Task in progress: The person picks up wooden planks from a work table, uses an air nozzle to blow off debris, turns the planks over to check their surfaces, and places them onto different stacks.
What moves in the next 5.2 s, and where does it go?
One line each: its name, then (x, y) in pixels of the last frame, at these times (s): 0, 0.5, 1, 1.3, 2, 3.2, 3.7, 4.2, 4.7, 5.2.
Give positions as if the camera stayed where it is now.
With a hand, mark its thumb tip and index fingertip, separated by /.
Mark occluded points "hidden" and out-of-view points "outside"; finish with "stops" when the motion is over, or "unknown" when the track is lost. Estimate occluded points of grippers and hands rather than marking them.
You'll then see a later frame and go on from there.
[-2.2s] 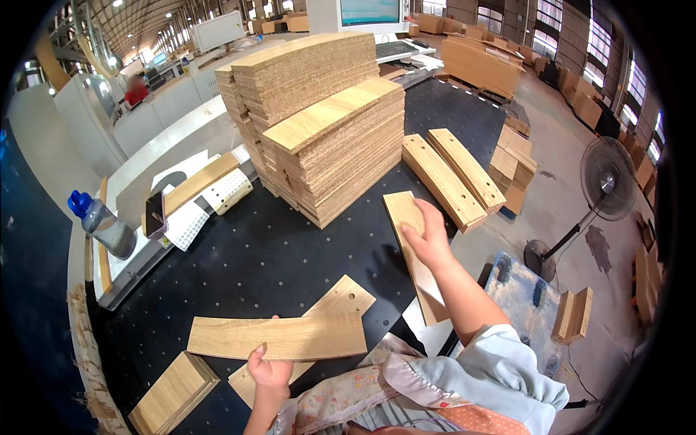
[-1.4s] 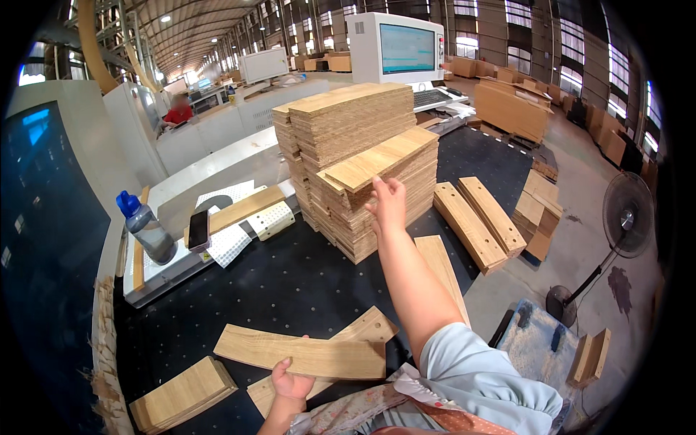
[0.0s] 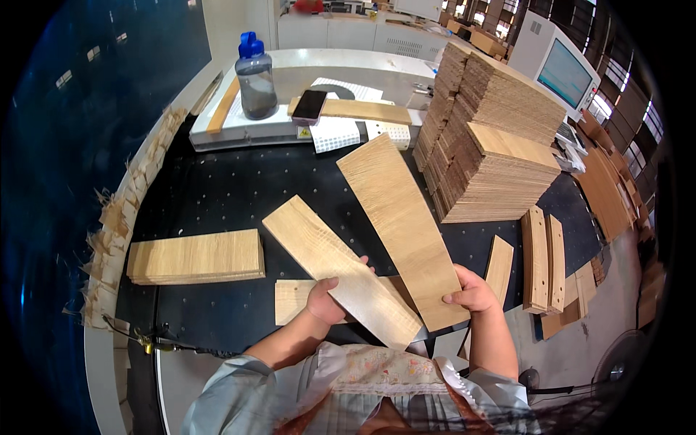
plain oak-finish plank: (339, 272) (319, 264) (313, 255) (311, 251) (319, 281) (319, 159) (289, 209) (303, 242) (346, 297) (326, 320)
plain oak-finish plank: (405, 231) (357, 256) (356, 250) (346, 253) (345, 277) (417, 243) (439, 212) (397, 302) (357, 311) (340, 328)
left hand: (336, 280)/(358, 256) (335, 275)/(359, 263) (329, 279)/(356, 269) (326, 275)/(351, 264) (314, 270)/(333, 251) (284, 204)/(321, 177) (260, 170)/(298, 186) (304, 202)/(316, 226) (348, 320)/(348, 300) (326, 344)/(338, 310)
right hand: (445, 300)/(434, 271) (393, 322)/(380, 294) (372, 339)/(363, 317) (363, 340)/(354, 316) (425, 312)/(439, 287) (469, 310)/(433, 280) (450, 286)/(445, 261) (486, 281)/(484, 273) (401, 303)/(399, 298) (400, 309)/(391, 298)

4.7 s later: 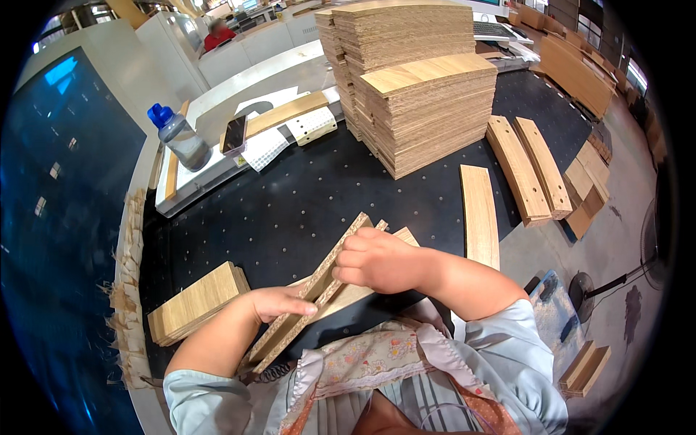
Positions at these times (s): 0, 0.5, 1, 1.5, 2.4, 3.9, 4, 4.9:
plain oak-finish plank: (307, 291) (299, 318) (200, 289) (195, 288) (187, 300) stops
plain oak-finish plank: (321, 300) (309, 320) (215, 308) (209, 301) (198, 312) stops
plain oak-finish plank: hidden hidden hidden hidden (425, 69) (257, 200) (249, 210) (313, 194)
plain oak-finish plank: hidden hidden hidden hidden hidden (252, 218) (247, 228) (267, 240)
left hand: (316, 311)/(326, 292) (309, 338)/(317, 304) (205, 317)/(201, 263) (203, 312)/(196, 265) (330, 301)/(319, 260) (303, 227)/(296, 193) (289, 238)/(292, 203) (255, 260)/(288, 216)
right hand: (357, 279)/(353, 275) (351, 285)/(336, 279) (392, 246)/(386, 233) (405, 251)/(400, 240) (391, 117)/(415, 85) (334, 273)/(326, 228) (327, 284)/(318, 236) (385, 224)/(345, 230)

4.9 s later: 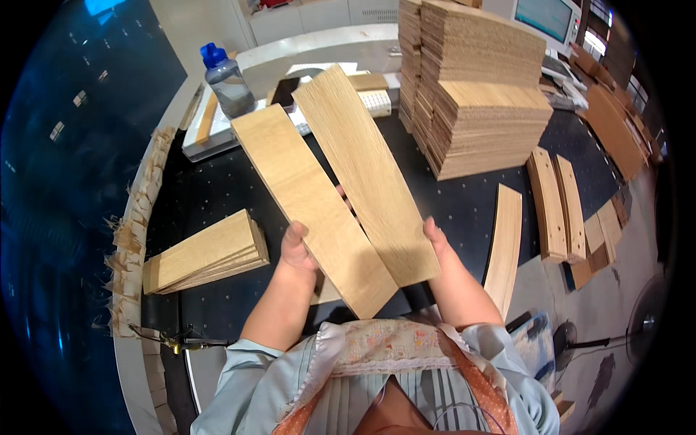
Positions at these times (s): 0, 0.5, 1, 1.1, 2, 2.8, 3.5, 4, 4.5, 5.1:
plain oak-finish plank: (368, 174) (379, 173) (385, 197) (384, 194) (330, 211) (317, 208) (308, 179) (294, 195) (241, 214) (201, 255)
plain oak-finish plank: (312, 209) (318, 207) (325, 198) (327, 198) (297, 223) (285, 226) (331, 158) (319, 166) (252, 235) (238, 269)
left hand: (298, 227)/(337, 189) (309, 229)/(339, 182) (305, 229)/(345, 195) (309, 225)/(343, 196) (313, 188)/(332, 179) (301, 187)/(337, 185) (311, 190)/(305, 175) (309, 218)/(318, 184) (258, 223)/(253, 206) (231, 271)/(231, 219)
right hand: (428, 223)/(385, 218) (437, 229)/(384, 211) (415, 255)/(380, 228) (408, 259)/(371, 231) (356, 230)/(323, 218) (336, 252)/(329, 240) (364, 242)/(369, 213) (356, 247)/(357, 208) (330, 262)/(305, 202) (277, 258)/(235, 220)

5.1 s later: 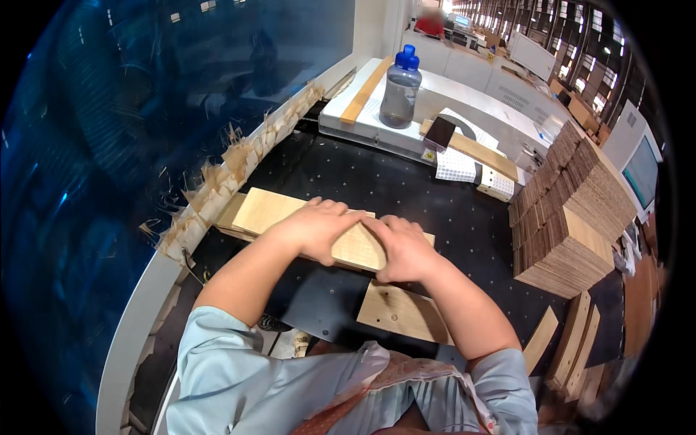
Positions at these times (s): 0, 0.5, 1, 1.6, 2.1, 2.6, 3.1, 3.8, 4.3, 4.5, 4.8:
pale plain wooden plank: (541, 339) (527, 354) (517, 364) (530, 425) (504, 374) hidden hidden hidden hidden hidden hidden
plain oak-finish plank: (339, 262) (316, 245) hidden hidden hidden hidden hidden hidden hidden hidden hidden
wooden plank with drilled holes: hidden (430, 177) (430, 177) (430, 177) (430, 177) (430, 177) (430, 177) (440, 185) (430, 180) (428, 183) (446, 200)
left hand: (329, 259)/(360, 213) (288, 247)/(311, 197) (383, 258)/(410, 218) (419, 332)/(457, 310) (419, 314)/(453, 291) (421, 323)/(453, 300) (442, 251)/(444, 221) (382, 166)/(372, 161) (399, 168)/(386, 162) (404, 170)/(391, 165) (410, 188)/(397, 183)
right hand: (383, 273)/(367, 218) (467, 278)/(486, 239) (505, 395)/(503, 392) (496, 434)/(501, 434) (501, 373)/(500, 371) (438, 377)/(433, 377) (516, 369)/(519, 366) (500, 364)/(505, 360) (497, 363)/(500, 362) (492, 369)/(497, 364) (499, 366)/(502, 362)

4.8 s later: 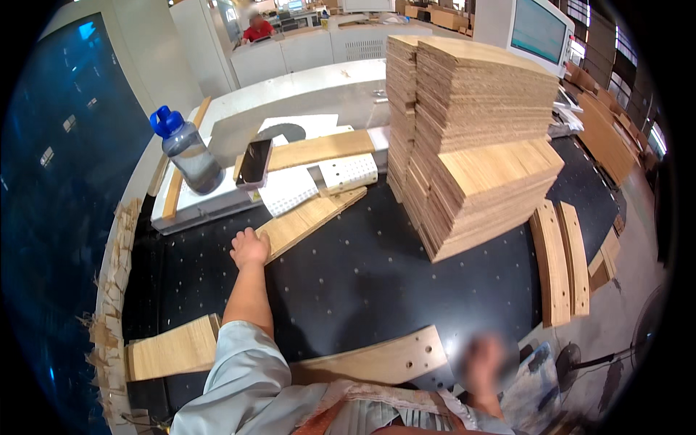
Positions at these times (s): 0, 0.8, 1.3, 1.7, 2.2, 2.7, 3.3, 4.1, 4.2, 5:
plain oak-finish plank: (174, 349) (174, 349) (178, 329) (208, 267) (195, 236) (187, 231) (186, 233) (187, 232) (186, 232) (177, 244)
plain oak-finish plank: hidden hidden (196, 343) (230, 281) (217, 248) (210, 235) (208, 235) (208, 234) (206, 235) (199, 236)
wooden plank with drilled holes: (308, 221) (352, 327) stops
left hand: (264, 234)/(252, 235) (214, 361)/(201, 314) (183, 355)/(172, 299) (219, 287)/(228, 245) (208, 247)/(204, 242) (197, 221)/(199, 228) (197, 223)/(196, 231) (197, 219)/(196, 231) (195, 219)/(196, 230) (197, 223)/(195, 222)
right hand: (475, 348)/(475, 344) (471, 337)/(478, 326) (476, 340)/(476, 335) (477, 343)/(478, 339) (487, 341)/(489, 339) (484, 341)/(486, 339) (485, 341)/(487, 338) (484, 342)/(485, 339) (483, 343)/(485, 339) (474, 342)/(477, 339)

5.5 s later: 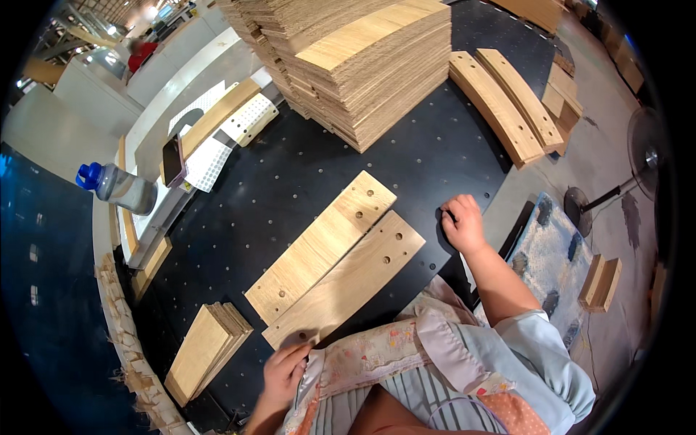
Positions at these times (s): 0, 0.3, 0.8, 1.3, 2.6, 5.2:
left hand: (306, 366)/(306, 349) (312, 369)/(290, 364) (291, 365)/(288, 360) (296, 370)/(267, 360) (269, 364)/(246, 349) unknown
right hand: (447, 215)/(447, 210) (454, 219)/(453, 213) (449, 212)/(449, 208) (447, 211)/(447, 208) (397, 319)/(393, 320) (394, 318)/(390, 321)

